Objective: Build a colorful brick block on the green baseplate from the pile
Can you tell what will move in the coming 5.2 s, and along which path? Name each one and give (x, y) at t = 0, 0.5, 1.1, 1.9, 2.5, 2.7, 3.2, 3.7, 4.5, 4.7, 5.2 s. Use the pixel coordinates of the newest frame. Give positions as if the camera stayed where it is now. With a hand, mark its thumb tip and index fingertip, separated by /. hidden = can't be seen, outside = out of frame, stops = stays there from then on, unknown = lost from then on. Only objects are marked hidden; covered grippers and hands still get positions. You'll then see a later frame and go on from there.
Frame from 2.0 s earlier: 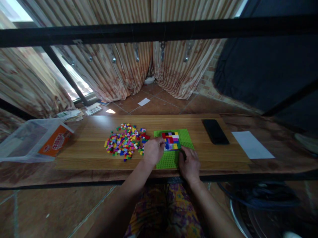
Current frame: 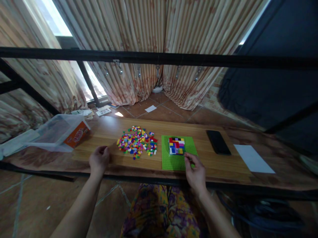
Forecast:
left hand: (108, 149)/(108, 149) (111, 145)/(113, 144) stops
right hand: (186, 159)/(183, 156) (152, 162)/(148, 159) (158, 147)/(154, 145) (156, 141)/(154, 138) (148, 143)/(148, 143) (145, 143)/(143, 144) (140, 144)/(139, 145) (141, 146)/(140, 145) (149, 142)/(146, 142) (149, 146)/(144, 144) (146, 147)/(144, 145)

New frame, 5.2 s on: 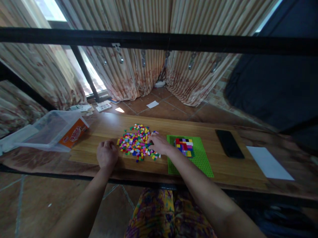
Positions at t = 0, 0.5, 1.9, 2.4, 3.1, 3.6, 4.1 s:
small blue brick: hidden hidden (152, 177) (144, 167) (195, 160) (193, 148) (192, 146)
left hand: (112, 145)/(114, 143) (112, 145)/(114, 143) (151, 173)/(152, 175) (145, 169)/(144, 164) (179, 172)/(175, 166) (181, 162)/(178, 152) (181, 163)/(177, 151)
right hand: (150, 148)/(148, 144) (149, 145)/(146, 144) (153, 173)/(153, 171) (154, 149)/(150, 149) (194, 161)/(192, 156) (192, 149)/(191, 145) (194, 143)/(192, 144)

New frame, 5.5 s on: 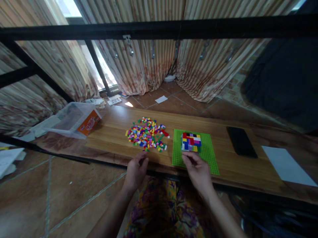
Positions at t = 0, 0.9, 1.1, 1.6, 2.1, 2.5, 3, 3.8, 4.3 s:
small white brick: (165, 147) (165, 148) (165, 150) (178, 157) (188, 150) (188, 143) (186, 143) stops
left hand: (148, 159)/(148, 153) (149, 150)/(147, 145) (162, 153)/(163, 151) (180, 159)/(179, 158) (188, 150)/(189, 152) (181, 144)/(185, 143) (174, 147)/(176, 146) (173, 149)/(175, 148) (173, 150)/(176, 149)
right hand: (184, 156)/(182, 154) (165, 149)/(164, 147) (165, 153)/(164, 150) (181, 159)/(178, 157) (191, 150)/(189, 150) (190, 144)/(186, 142) (189, 145)/(184, 140) (187, 144)/(182, 139) (187, 145)/(180, 143)

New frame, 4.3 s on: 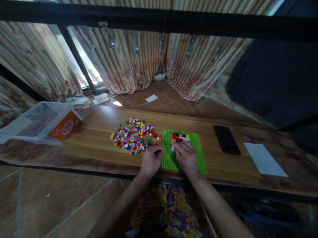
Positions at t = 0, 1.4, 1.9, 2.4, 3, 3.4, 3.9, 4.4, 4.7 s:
small white brick: (173, 145) hidden (170, 155) (171, 161) (177, 145) (176, 146) (176, 147) hidden hidden
left hand: (162, 152)/(165, 151) (169, 154)/(171, 145) (170, 158)/(170, 150) (169, 162)/(170, 153) (169, 154)/(171, 144) stops
right hand: (176, 147)/(169, 145) (181, 148)/(174, 143) (174, 160)/(168, 155) (173, 164)/(169, 160) (178, 145)/(174, 145) (178, 146)/(174, 144) (178, 148)/(174, 146) stops

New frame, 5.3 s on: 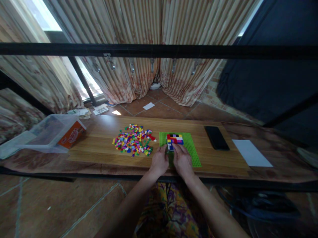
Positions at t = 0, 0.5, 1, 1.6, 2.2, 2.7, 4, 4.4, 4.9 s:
small purple brick: hidden hidden hidden hidden (147, 153) (170, 150) (173, 144) stops
left hand: (166, 156)/(167, 145) (166, 157)/(168, 145) (163, 160)/(165, 150) (130, 161)/(131, 156) (135, 155)/(134, 153) stops
right hand: (176, 151)/(171, 143) (174, 150)/(168, 144) (174, 153)/(169, 145) (153, 162)/(150, 161) (148, 155)/(147, 156) (173, 152)/(169, 150) (176, 148)/(172, 145) (177, 149)/(171, 146) (179, 150)/(174, 144)

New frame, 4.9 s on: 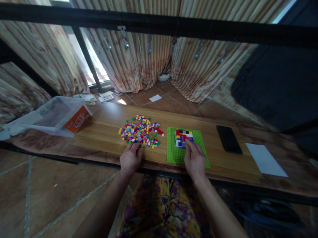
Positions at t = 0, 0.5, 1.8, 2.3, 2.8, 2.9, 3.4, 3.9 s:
right hand: (189, 147)/(184, 140) (164, 150)/(160, 148) (187, 142)/(185, 142) (184, 142)/(181, 140) (186, 144)/(182, 141) (186, 144)/(182, 141) (186, 145)/(180, 141) (174, 143)/(169, 140)

